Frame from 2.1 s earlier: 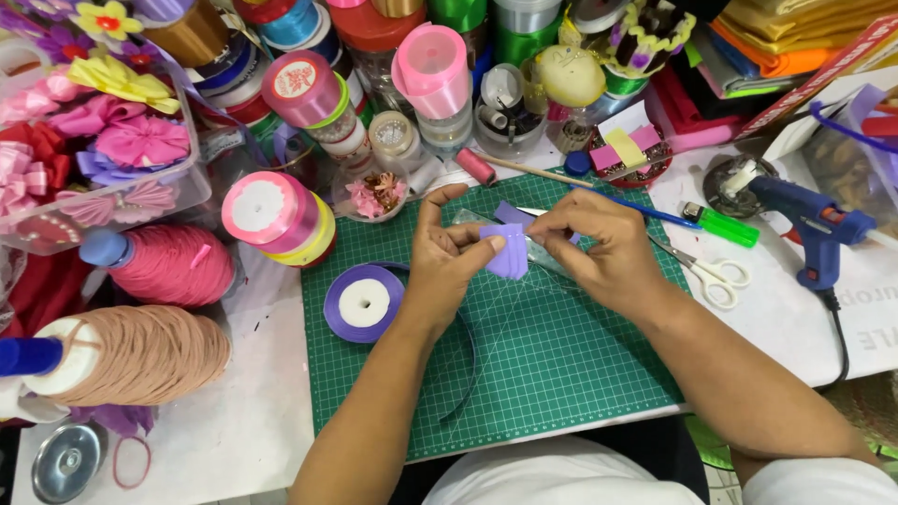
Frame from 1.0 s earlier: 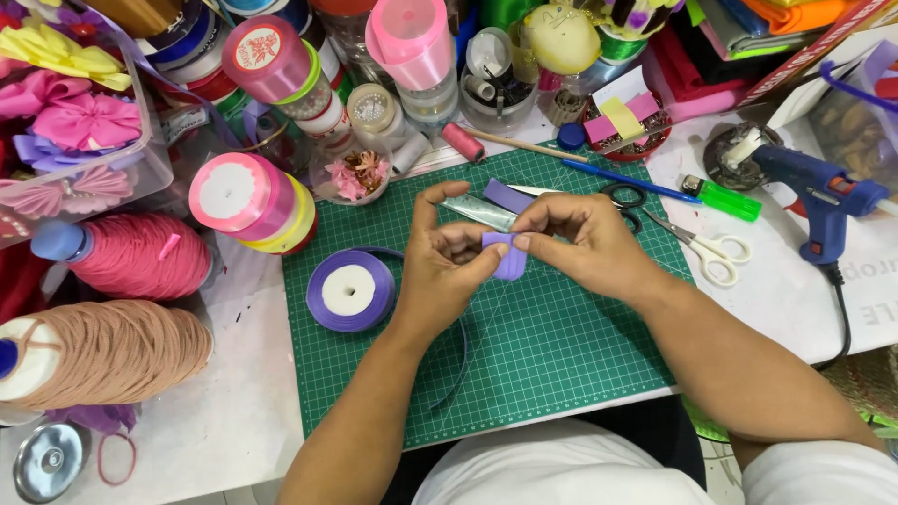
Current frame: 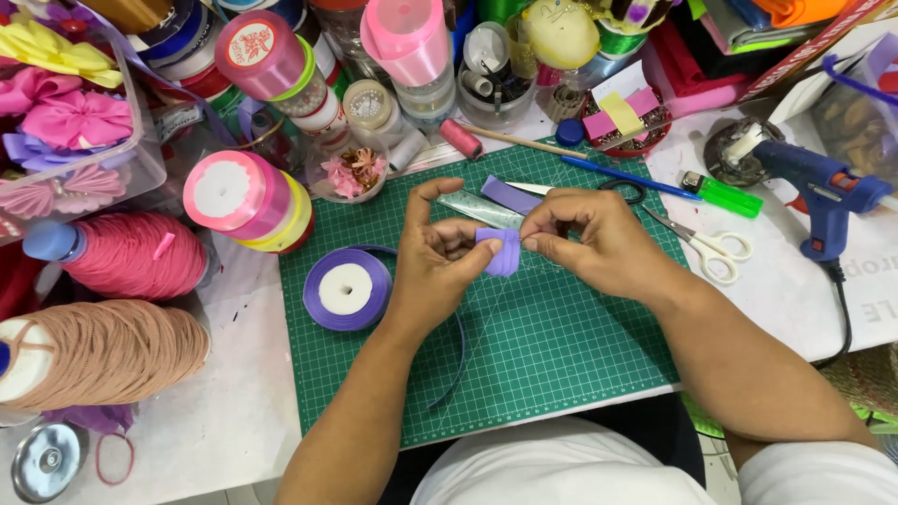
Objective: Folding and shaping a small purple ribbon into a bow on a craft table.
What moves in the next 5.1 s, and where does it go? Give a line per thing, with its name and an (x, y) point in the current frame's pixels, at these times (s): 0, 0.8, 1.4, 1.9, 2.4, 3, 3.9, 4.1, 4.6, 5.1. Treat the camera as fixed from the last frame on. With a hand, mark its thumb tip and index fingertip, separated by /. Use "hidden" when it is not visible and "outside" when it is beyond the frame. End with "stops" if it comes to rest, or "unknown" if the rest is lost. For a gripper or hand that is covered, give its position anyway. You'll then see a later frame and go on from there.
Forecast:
left hand: (500, 245)/(464, 184) (500, 251)/(469, 183) (499, 257)/(475, 186) (502, 256)/(474, 184) (495, 243)/(457, 185) (489, 235)/(448, 171) (483, 235)/(445, 176) (485, 233)/(451, 175) (486, 233)/(460, 176) (489, 234)/(468, 178)
right hand: (526, 238)/(521, 238) (526, 244)/(520, 250) (524, 247)/(520, 252) (521, 248)/(519, 253) (527, 243)/(522, 241) (523, 237)/(515, 233) (513, 235)/(507, 232) stops

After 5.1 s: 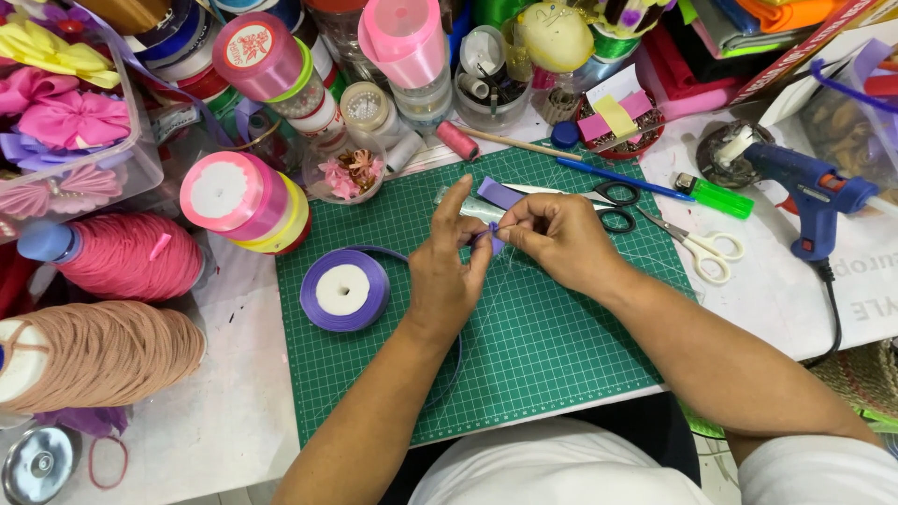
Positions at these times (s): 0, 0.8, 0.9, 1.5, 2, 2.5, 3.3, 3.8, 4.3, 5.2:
pleated purple ribbon piece: (492, 238) (494, 253) (493, 251) (490, 252) (488, 255) stops
left hand: (485, 234)/(464, 179) (492, 244)/(445, 170) (491, 243)/(445, 172) (488, 243)/(443, 175) (484, 245)/(448, 186) (490, 244)/(495, 231) (488, 246)/(495, 230) (485, 247)/(490, 227) (488, 248)/(491, 229) (491, 252)/(495, 230)

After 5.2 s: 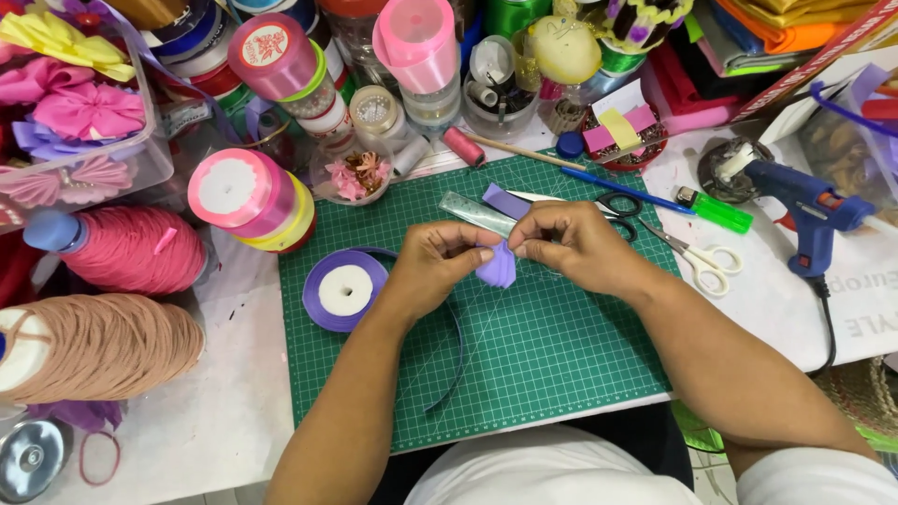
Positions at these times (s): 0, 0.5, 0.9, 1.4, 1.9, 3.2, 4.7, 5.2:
pleated purple ribbon piece: (497, 265) (500, 260) (489, 252) (486, 254) (469, 237) (478, 249) hidden (474, 257)
short purple ribbon strip: (507, 202) (507, 202) (507, 202) (507, 202) (507, 202) (544, 161) (491, 250) (481, 225)
left hand: (496, 257)/(501, 236) (497, 259)/(503, 220) (494, 244)/(478, 196) (491, 245)/(463, 189) (468, 226)/(425, 182) (478, 235)/(483, 227) (490, 229)/(484, 200) (483, 225)/(476, 214)
right hand: (515, 252)/(510, 252) (515, 253)/(513, 231) (505, 251)/(492, 209) (499, 249)/(493, 241) (524, 231)/(513, 228) (570, 181)/(562, 156) (497, 257)/(508, 243) (501, 244)/(506, 236)

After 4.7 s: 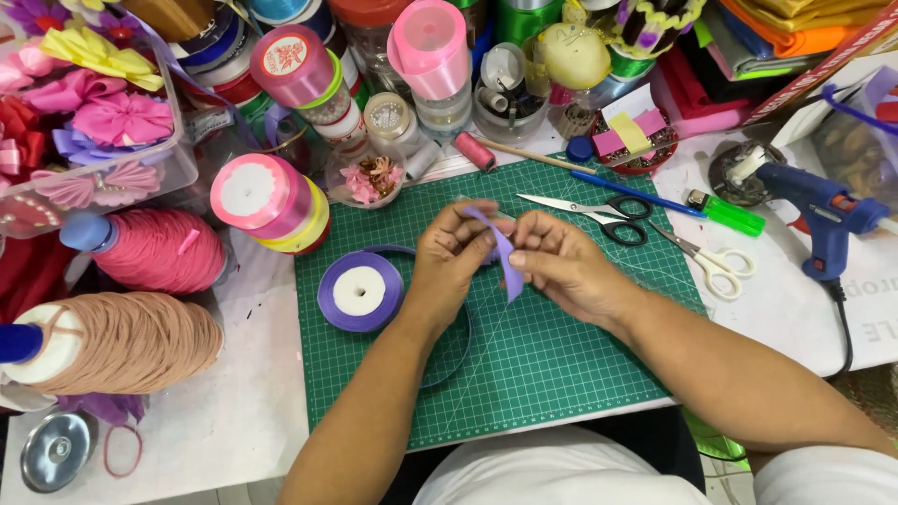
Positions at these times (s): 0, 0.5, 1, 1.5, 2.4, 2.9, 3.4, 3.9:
short purple ribbon strip: (504, 250) (494, 226) (498, 226) (482, 218) (498, 240) (486, 250) (488, 253) (491, 233)
left hand: (502, 231)/(497, 202) (495, 227)/(488, 216) (492, 222)/(478, 213) (483, 217)/(472, 211) (503, 229)/(485, 215) (497, 241)/(482, 218) (502, 246)/(492, 228) (504, 239)/(497, 219)
right hand: (509, 259)/(520, 245) (513, 246)/(518, 238) (511, 234)/(516, 222) (501, 239)/(507, 220) (494, 257)/(512, 212) (508, 258)/(494, 244) (503, 257)/(495, 250) (503, 241)/(504, 235)

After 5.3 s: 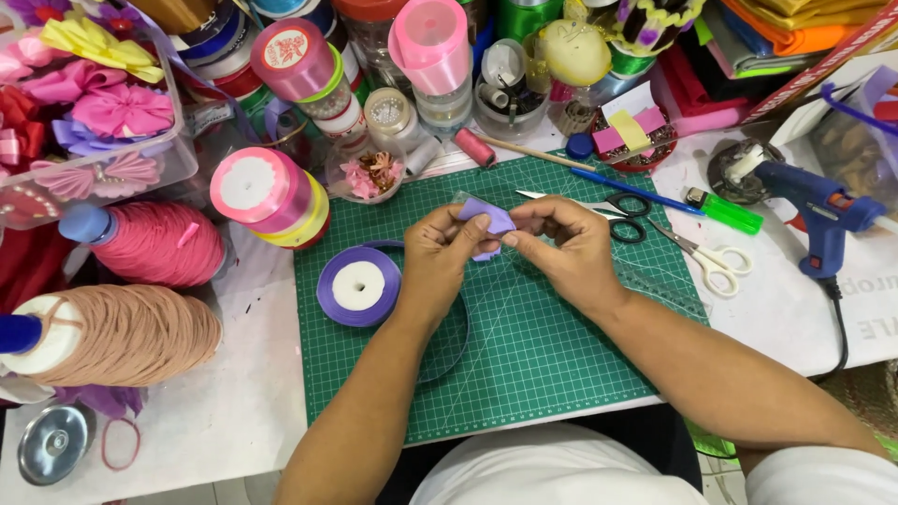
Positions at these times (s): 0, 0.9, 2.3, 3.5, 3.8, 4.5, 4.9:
short purple ribbon strip: (488, 217) (486, 217) (489, 235) (494, 236) (489, 236) (486, 231) (489, 227)
left hand: (488, 217)/(490, 210) (480, 214)/(485, 207) (485, 219)/(481, 214) (496, 221)/(490, 221) (486, 221)/(479, 220) (501, 234)/(491, 228) (505, 237)/(505, 212)
right hand: (501, 236)/(509, 214) (503, 235)/(502, 222) (511, 230)/(504, 228) (499, 239)/(507, 217) (507, 235)/(497, 229) (501, 244)/(499, 236) (503, 235)/(510, 229)

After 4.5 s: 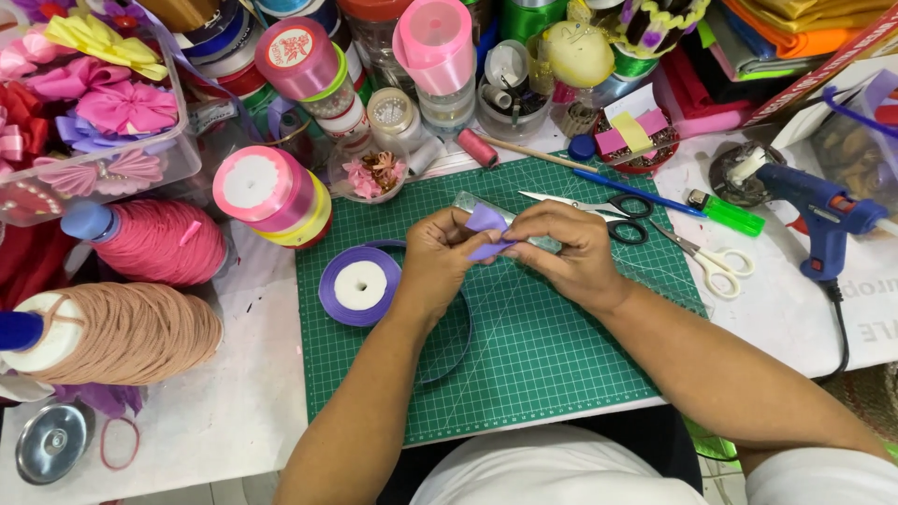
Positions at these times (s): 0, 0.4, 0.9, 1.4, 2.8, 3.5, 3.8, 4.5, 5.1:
left hand: (504, 234)/(495, 228) (508, 237)/(509, 212) (485, 222)/(502, 213) (484, 214)/(485, 215) (489, 223)/(483, 222) (496, 236)/(481, 215) (503, 242)/(488, 218) (495, 233)/(501, 209) (502, 226)/(498, 212)
right hand: (505, 244)/(503, 236) (507, 235)/(513, 229) (512, 232)/(519, 224) (515, 234)/(515, 222) (502, 238)/(514, 224) (502, 247)/(498, 242) (505, 243)/(501, 242) (513, 221)/(519, 221) (510, 227)/(518, 212)

